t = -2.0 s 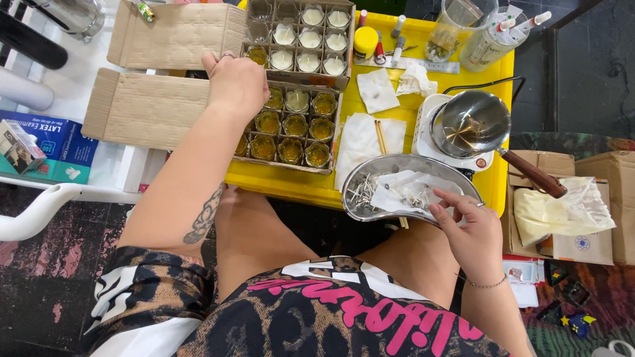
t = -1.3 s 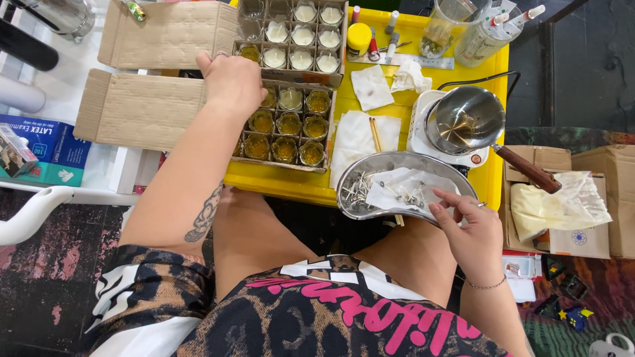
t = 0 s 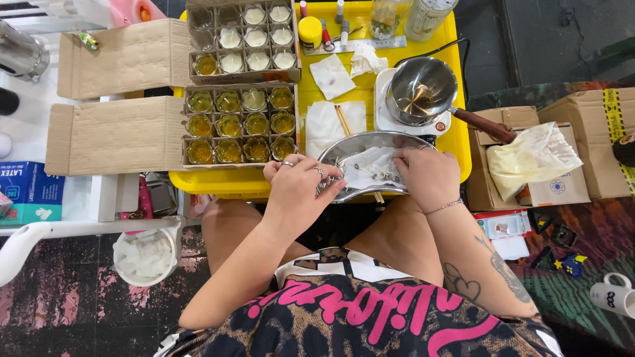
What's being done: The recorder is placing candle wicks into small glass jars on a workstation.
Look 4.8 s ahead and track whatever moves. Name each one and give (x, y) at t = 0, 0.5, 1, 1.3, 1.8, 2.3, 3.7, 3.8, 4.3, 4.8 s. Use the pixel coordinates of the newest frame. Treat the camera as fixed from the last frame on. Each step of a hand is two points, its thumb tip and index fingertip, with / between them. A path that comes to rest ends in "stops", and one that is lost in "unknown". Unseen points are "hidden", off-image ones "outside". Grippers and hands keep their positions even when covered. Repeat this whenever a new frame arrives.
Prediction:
short white wick with metal tab: hidden hidden (407, 158) (400, 163) (391, 177) (386, 178) (388, 178) (387, 178) (385, 179) hidden
left hand: (343, 185)/(337, 180) (357, 180)/(353, 175) (399, 173)/(396, 166) (388, 171)/(382, 165) (385, 181)/(377, 177) (382, 190)/(375, 182) (379, 188)/(376, 180) (379, 188)/(376, 180) (375, 189)/(373, 182) (261, 86)/(262, 90)
right hand: (396, 161)/(399, 161) (407, 154)/(412, 156) (412, 158)/(418, 159) (411, 162)/(417, 162) (398, 182)/(399, 167) (396, 184)/(396, 178) (397, 186)/(398, 177) (396, 186)/(397, 178) (393, 189)/(394, 175) (392, 204)/(393, 172)

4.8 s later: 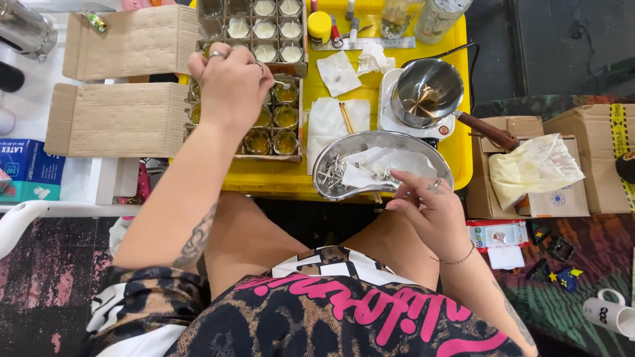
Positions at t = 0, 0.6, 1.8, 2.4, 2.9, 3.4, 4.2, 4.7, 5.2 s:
left hand: (264, 79)/(265, 84) (270, 84)/(268, 86) (258, 89)/(263, 95) (259, 89)/(263, 94) (256, 87)/(256, 82) (283, 134)/(280, 129) (369, 174)/(366, 169) (385, 170)/(385, 156) (389, 172)/(391, 158)
right hand: (391, 205)/(393, 172) (392, 208)/(395, 176) (397, 203)/(402, 175) (398, 202)/(403, 174) (402, 186)/(402, 166) (381, 172)/(383, 162) (390, 163)/(394, 158) (394, 160)/(396, 159) (394, 160)/(398, 158)

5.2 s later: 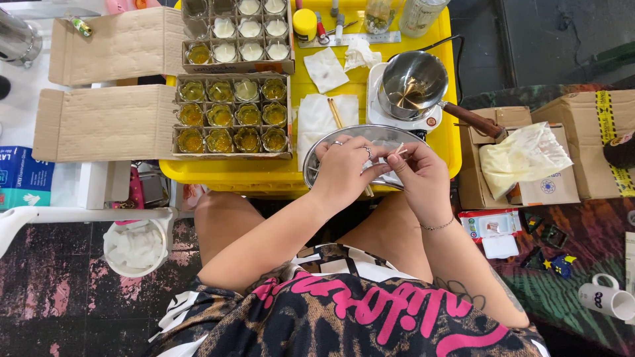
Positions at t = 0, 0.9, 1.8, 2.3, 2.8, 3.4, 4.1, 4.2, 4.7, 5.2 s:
short white wick with metal tab: (399, 150) (385, 149) (384, 149) (395, 153) (383, 149) (384, 145) stops
left hand: (387, 169)/(389, 155) (379, 166)/(378, 159) (383, 167)/(376, 163) (354, 173)/(352, 165) (384, 162)/(383, 159) (383, 156)/(378, 155) (386, 160)/(379, 158) (387, 166)/(381, 158) (371, 163)/(381, 156) (378, 160)/(380, 158)
right hand: (392, 157)/(396, 155) (390, 165)/(387, 155) (386, 166)/(388, 158) (401, 167)/(407, 154) (384, 168)/(393, 160) (388, 160)/(388, 154) stops

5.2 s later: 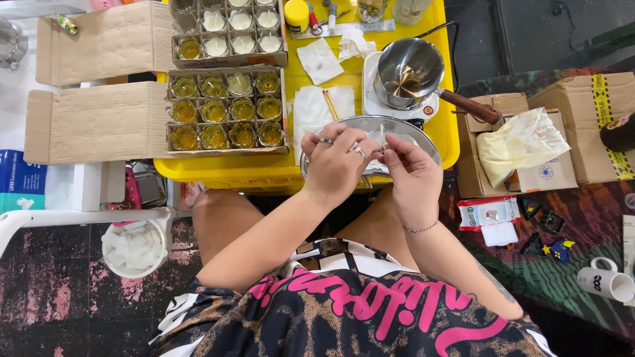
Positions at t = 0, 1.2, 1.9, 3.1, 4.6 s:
short white wick with metal tab: (382, 137) (393, 144) (390, 152) (371, 151) (257, 102)
left hand: (373, 153)/(375, 150) (361, 158)/(357, 155) (371, 150)/(367, 147) (359, 150)/(355, 150) (265, 103)/(264, 103)
right hand: (387, 152)/(386, 138) (402, 152)/(404, 135) (390, 154)/(395, 141) (377, 157)/(379, 148) (372, 182)/(378, 149)

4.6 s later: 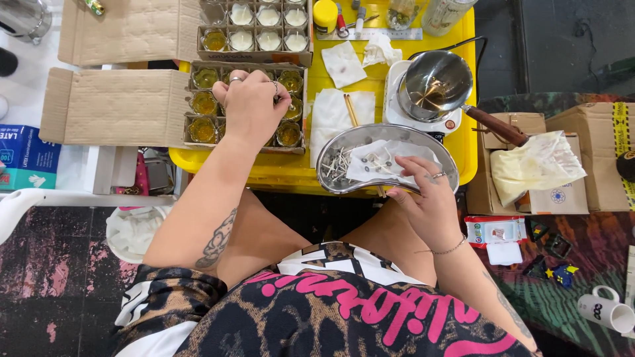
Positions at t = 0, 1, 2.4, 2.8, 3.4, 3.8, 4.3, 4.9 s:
short white wick with metal tab: hidden hidden hidden hidden hidden hidden (382, 146) (378, 159)
left hand: (284, 101)/(284, 102) (281, 101)/(280, 104) (303, 128)/(295, 128) (319, 142)/(313, 138) (364, 149)/(359, 144) (372, 151)/(367, 149) (374, 150)/(370, 149) (368, 157)/(368, 154)
right hand: (388, 192)/(397, 159) (388, 192)/(400, 159) (386, 163)/(387, 153) (387, 153)/(390, 153) (381, 143)/(389, 143) (377, 151)/(384, 151) (381, 153)/(382, 147) (380, 165)/(383, 161)

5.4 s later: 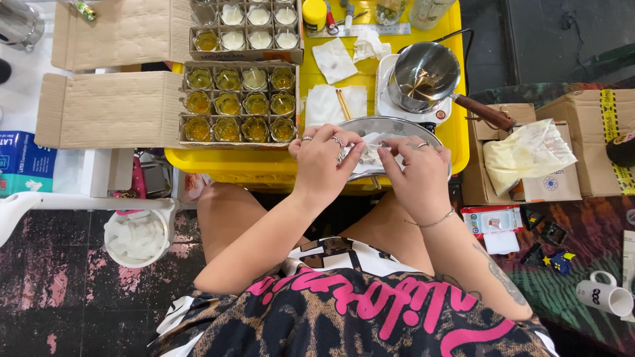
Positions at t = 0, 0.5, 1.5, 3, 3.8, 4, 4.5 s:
short white wick with metal tab: (373, 146) (371, 148) (258, 104) hidden hidden hidden hidden
left hand: (361, 147)/(359, 147) (358, 150)/(357, 147) (245, 97)/(243, 100) (243, 98)/(243, 99) (247, 105)/(247, 105) (245, 104)/(246, 104) (252, 113)/(251, 103)
right hand: (381, 152)/(384, 149) (378, 155)/(380, 146) (380, 171)/(390, 147) (385, 171)/(393, 149) stops

